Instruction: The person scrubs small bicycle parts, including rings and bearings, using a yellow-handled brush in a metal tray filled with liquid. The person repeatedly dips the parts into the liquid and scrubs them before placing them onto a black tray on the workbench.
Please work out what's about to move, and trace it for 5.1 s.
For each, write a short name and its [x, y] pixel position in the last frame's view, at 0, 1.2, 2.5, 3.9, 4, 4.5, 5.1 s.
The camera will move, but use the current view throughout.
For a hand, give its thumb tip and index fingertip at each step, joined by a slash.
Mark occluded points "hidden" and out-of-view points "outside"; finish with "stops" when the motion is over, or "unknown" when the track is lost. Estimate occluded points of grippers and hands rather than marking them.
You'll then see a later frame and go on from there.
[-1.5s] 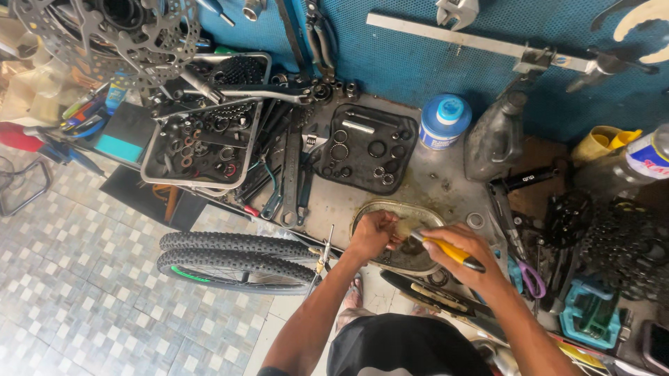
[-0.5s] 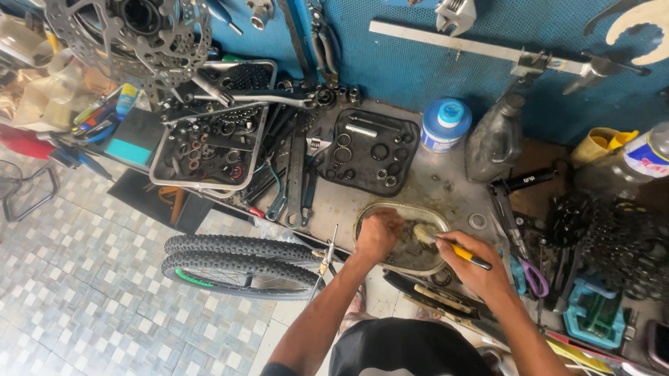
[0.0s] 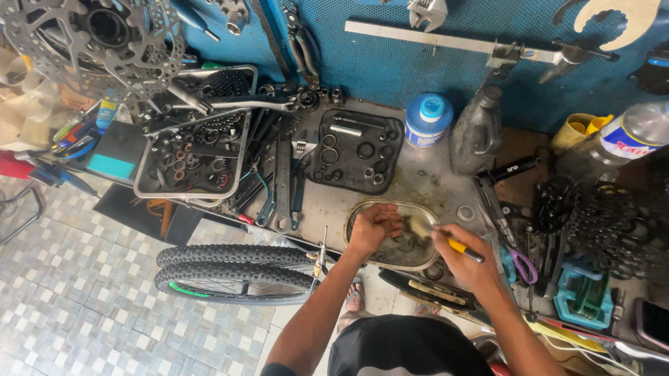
yellow-handled brush: [447, 240] [432, 244] [438, 243] [447, 257] [451, 263] [458, 261] [454, 243]
left hand: [392, 222]/[397, 209] [388, 217]/[389, 207] [391, 226]/[396, 215] [412, 229]/[411, 221] [408, 227]/[408, 220] [363, 150]/[356, 150] [388, 258]/[404, 236]
right hand: [432, 240]/[432, 231] [418, 243]/[418, 229] [430, 250]/[429, 235] [433, 249]/[437, 246] [437, 256]/[441, 251] [445, 253]/[449, 247] [439, 235]/[442, 232]

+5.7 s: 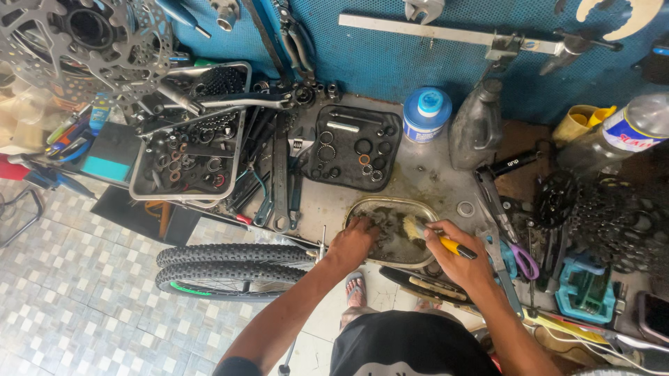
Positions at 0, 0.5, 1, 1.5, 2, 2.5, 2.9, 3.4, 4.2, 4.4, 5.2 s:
yellow-handled brush: [441, 239] [443, 242] [444, 244] [443, 245] [438, 239] [443, 228] [439, 231] [429, 225] [435, 228] [435, 230] [424, 237]
small orange bearing ring: hidden hidden hidden [377, 218] [381, 217] [388, 217] [394, 217] [402, 217] [407, 218] [409, 218] [399, 220]
left hand: [368, 247]/[377, 227] [386, 245]/[399, 237] [376, 251]/[392, 250] [376, 213]/[380, 205] [383, 215]/[386, 202] [391, 213]/[393, 198] [392, 210]/[397, 201] [399, 216]/[405, 211] [401, 222]/[401, 214] [402, 220]/[399, 207] [396, 214]/[395, 210]
right hand: [426, 233]/[430, 228] [428, 236]/[431, 231] [431, 240]/[433, 232] [429, 241]/[432, 233] [425, 238]/[429, 231] [425, 218]/[428, 218] [422, 224]/[425, 221] [412, 224]/[416, 218] [418, 224]/[420, 223] [417, 226]/[419, 225] [409, 242]/[415, 230]

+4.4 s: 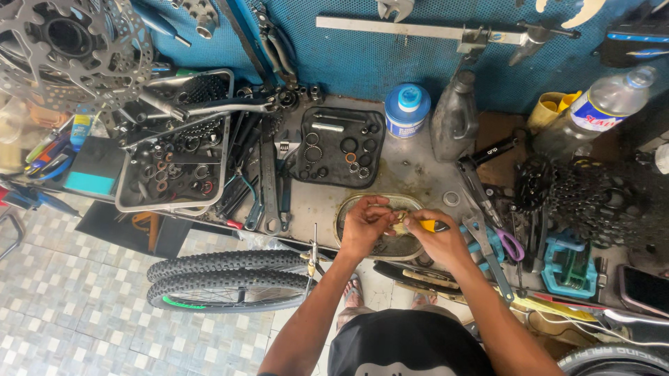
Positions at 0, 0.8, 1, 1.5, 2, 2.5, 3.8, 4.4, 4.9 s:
small orange bearing ring: [398, 215] [389, 217] [383, 208] [383, 204] [385, 205] [382, 217] [397, 212] hidden hidden
left hand: [391, 217]/[387, 204] [385, 212]/[384, 207] [381, 208]/[379, 202] [384, 209]/[383, 199] [381, 209]/[381, 197] [380, 215]/[382, 208] [392, 212]/[392, 207] [383, 214]/[378, 194] [377, 204]/[372, 188]
right hand: [406, 222]/[409, 221] [400, 238]/[405, 226] [411, 242]/[417, 234] [416, 215]/[418, 214] [417, 218]/[415, 219] [415, 233]/[411, 218] [404, 216]/[404, 216] [416, 212]/[412, 208] [410, 211]/[410, 214]

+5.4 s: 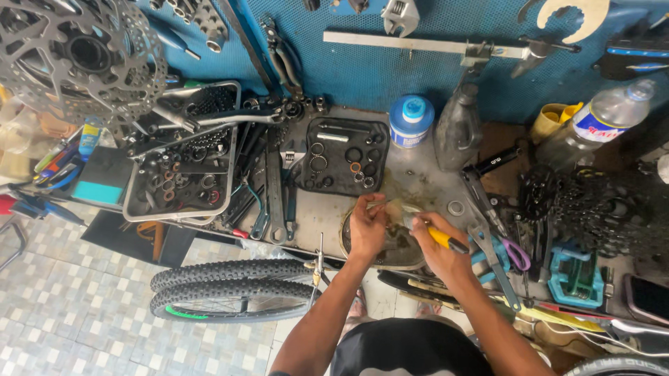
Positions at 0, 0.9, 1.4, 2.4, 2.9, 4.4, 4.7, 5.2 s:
yellow-handled brush: [431, 231] [438, 221] [433, 223] [426, 242] [441, 227] [436, 228] [440, 223] [430, 215]
left hand: [383, 212]/[381, 199] [396, 217]/[398, 211] [393, 213]/[395, 204] [387, 216]/[386, 215] [383, 214]/[382, 212] [390, 208]/[390, 210] [391, 210]/[393, 211] [393, 202]/[393, 199]
right hand: [417, 225]/[417, 224] [418, 219]/[418, 214] [413, 224]/[411, 224] [414, 245]/[419, 237] [424, 219]/[421, 217] [423, 220]/[422, 213] [427, 221]/[422, 214] [410, 210]/[409, 212]

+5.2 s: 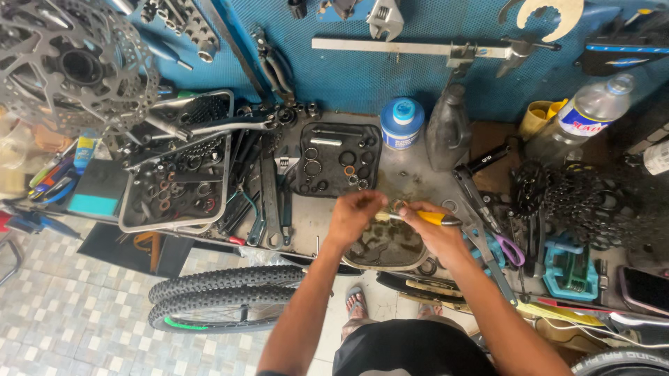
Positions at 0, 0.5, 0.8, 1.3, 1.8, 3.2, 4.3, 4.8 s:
yellow-handled brush: [422, 216] [415, 235] [437, 232] [419, 225] [428, 230] [431, 222] [429, 231] [427, 234]
left hand: [384, 204]/[385, 201] [382, 212]/[377, 213] [377, 216]/[373, 217] [377, 212]/[376, 210] [374, 208]/[374, 206] [388, 233]/[390, 222] [377, 211]/[375, 212] [377, 207]/[377, 205]
right hand: [402, 212]/[401, 214] [401, 240]/[404, 230] [422, 232]/[425, 225] [406, 221]/[405, 211] [409, 222]/[410, 217] [405, 225]/[404, 224] [412, 218]/[411, 220] [412, 222]/[411, 223]

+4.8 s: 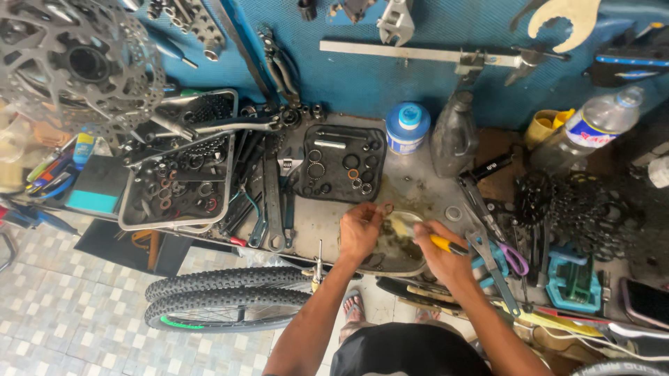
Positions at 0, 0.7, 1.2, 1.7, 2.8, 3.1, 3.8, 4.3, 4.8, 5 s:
yellow-handled brush: [432, 238] [458, 264] [455, 262] [439, 248] [446, 255] [444, 256] [446, 249] [453, 251] [445, 251] [444, 251]
small orange bearing ring: [388, 208] [362, 188] [347, 176] stops
left hand: [382, 210]/[381, 208] [382, 211]/[389, 203] [338, 165]/[332, 166] [388, 272]/[401, 241] [378, 264]/[387, 257] [372, 262]/[379, 233] [415, 268]/[419, 249] [376, 265]/[382, 231] [364, 254]/[374, 246] [364, 258]/[369, 241]
right hand: [417, 226]/[415, 227] [441, 254]/[441, 250] [440, 252]/[442, 248] [422, 241]/[423, 234] [429, 248]/[431, 244] [427, 250]/[430, 244] [430, 243]/[433, 237] [437, 244]/[439, 239] [428, 245]/[430, 240] [428, 245]/[430, 240]

